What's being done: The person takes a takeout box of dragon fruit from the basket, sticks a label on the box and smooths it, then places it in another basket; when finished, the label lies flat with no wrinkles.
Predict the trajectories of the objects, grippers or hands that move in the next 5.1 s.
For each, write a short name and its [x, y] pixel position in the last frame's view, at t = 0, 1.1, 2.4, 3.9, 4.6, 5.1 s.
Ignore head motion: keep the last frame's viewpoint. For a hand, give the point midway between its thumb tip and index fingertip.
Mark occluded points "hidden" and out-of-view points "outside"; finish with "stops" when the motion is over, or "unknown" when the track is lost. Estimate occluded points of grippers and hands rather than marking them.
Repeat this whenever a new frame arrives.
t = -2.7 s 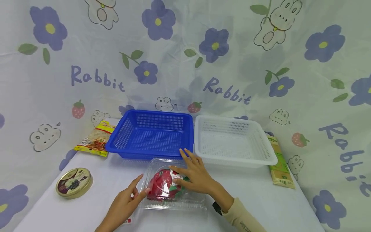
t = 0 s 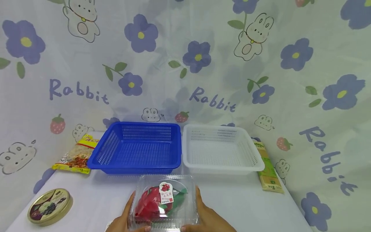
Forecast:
clear plastic takeout box of dragon fruit: [165, 202] [168, 198] [175, 191] [187, 179] [190, 176] [196, 173]
left hand: [136, 211] [136, 210] [145, 198] [159, 185] [161, 184] [167, 180]
right hand: [185, 205] [193, 206] [201, 195] [213, 178] [218, 172] [225, 169]

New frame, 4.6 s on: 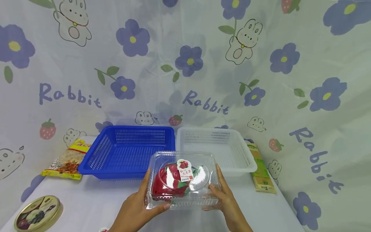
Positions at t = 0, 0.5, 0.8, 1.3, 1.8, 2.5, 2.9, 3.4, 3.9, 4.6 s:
clear plastic takeout box of dragon fruit: [183, 179] [189, 175] [190, 174] [193, 172] [195, 169] [199, 163] [202, 160] [205, 158] stops
left hand: [154, 187] [160, 183] [163, 182] [166, 179] [167, 176] [167, 175] [172, 175] [178, 172] [182, 170] [186, 169]
right hand: [211, 173] [217, 171] [218, 170] [221, 168] [223, 166] [226, 160] [229, 159] [231, 156] stops

